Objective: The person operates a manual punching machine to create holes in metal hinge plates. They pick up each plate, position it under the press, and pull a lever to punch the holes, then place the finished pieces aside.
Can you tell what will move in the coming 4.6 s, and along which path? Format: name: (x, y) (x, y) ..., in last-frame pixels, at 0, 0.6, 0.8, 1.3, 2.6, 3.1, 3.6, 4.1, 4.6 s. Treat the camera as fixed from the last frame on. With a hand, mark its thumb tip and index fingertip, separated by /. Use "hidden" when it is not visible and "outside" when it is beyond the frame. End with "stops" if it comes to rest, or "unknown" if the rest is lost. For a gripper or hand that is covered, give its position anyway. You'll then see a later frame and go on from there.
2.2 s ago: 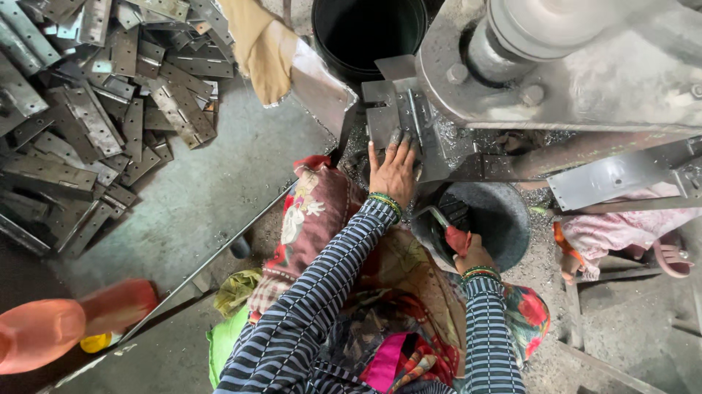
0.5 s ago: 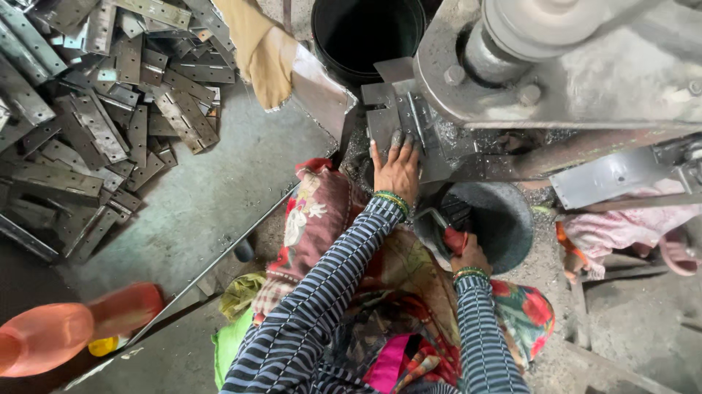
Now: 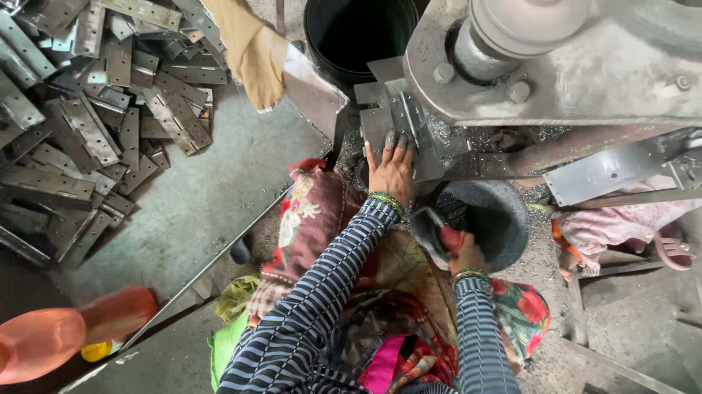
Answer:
steel hinge with shiny knuckle: (408, 123) (410, 123) (411, 120) (395, 97) stops
brownish steel hinge: (178, 119) (178, 119) (178, 119) (178, 119) (179, 117) (193, 139) (232, 157) (412, 158) (411, 139)
left hand: (406, 169)/(409, 143) (407, 167)/(411, 144) (408, 168)/(411, 143) (407, 174)/(409, 155) (198, 130)/(163, 117) (212, 150)/(191, 156) (233, 153)/(219, 141) (411, 198)/(420, 178) (426, 185)/(412, 151)

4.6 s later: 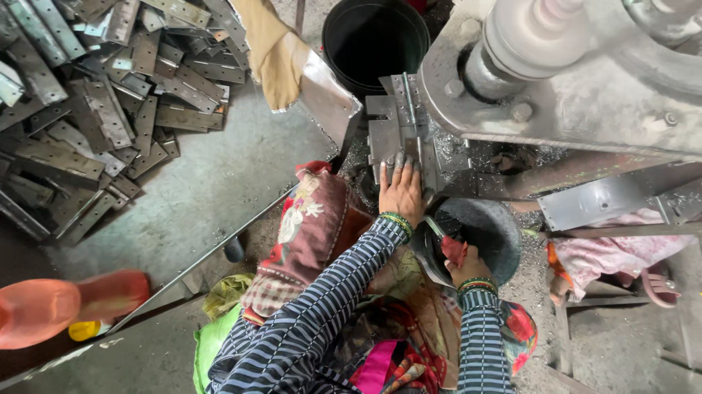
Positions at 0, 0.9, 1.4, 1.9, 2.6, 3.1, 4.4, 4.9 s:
left hand: (425, 199)/(414, 165) (411, 196)/(409, 170) (414, 186)/(408, 159) stops

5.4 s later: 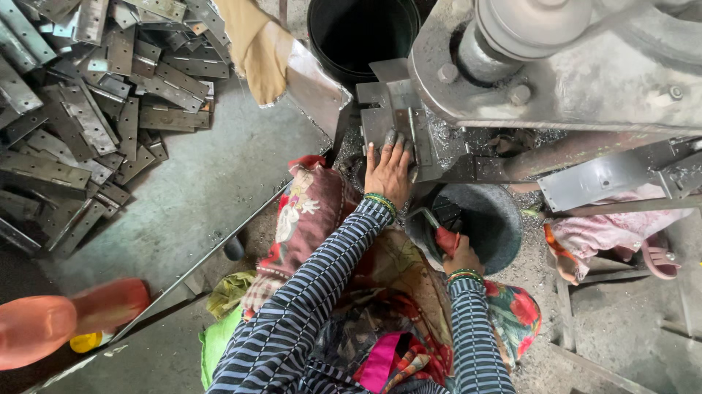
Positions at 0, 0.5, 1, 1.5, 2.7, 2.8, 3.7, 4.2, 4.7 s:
left hand: (405, 175)/(405, 148) (410, 173)/(405, 149) (407, 175)/(406, 150) (406, 177)/(405, 150) (401, 163)/(402, 141) (404, 160)/(404, 139) (402, 155)/(404, 132) (400, 151)/(405, 126) (404, 149)/(404, 127)

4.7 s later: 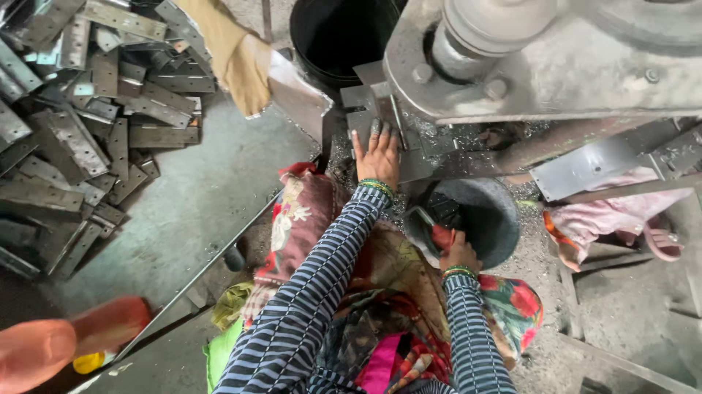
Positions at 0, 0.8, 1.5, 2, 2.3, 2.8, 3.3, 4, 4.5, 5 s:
brownish steel hinge: (397, 123) (395, 124) (396, 123) (396, 123) (397, 121) (398, 123) (405, 139) (411, 151) (423, 171) (391, 153)
left hand: (395, 149)/(393, 127) (392, 152)/(392, 130) (396, 154)/(393, 128) (395, 155)/(393, 133) (393, 154)/(392, 129) (394, 155)/(394, 132) (409, 183)/(398, 150) (400, 179)/(405, 160) (412, 177)/(416, 165) (436, 176)/(424, 155)

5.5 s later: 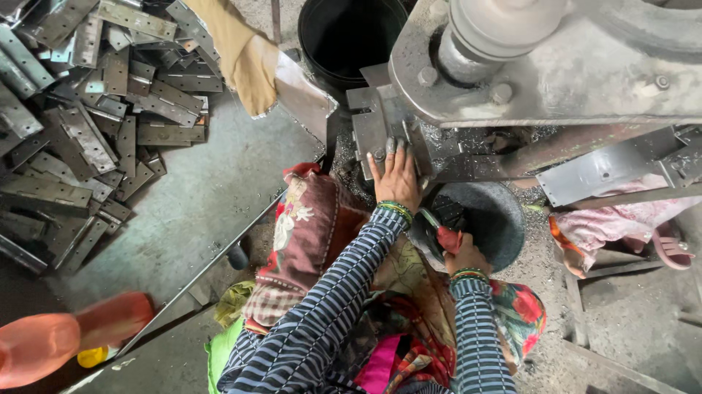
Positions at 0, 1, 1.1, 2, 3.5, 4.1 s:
brownish steel hinge: (414, 150) (412, 151) (413, 153) (413, 153) (404, 139) (401, 138)
left hand: (423, 177)/(407, 147) (421, 183)/(403, 153) (418, 192)/(403, 160) (417, 185)/(403, 159) (401, 171)/(397, 144) (399, 177)/(397, 149)

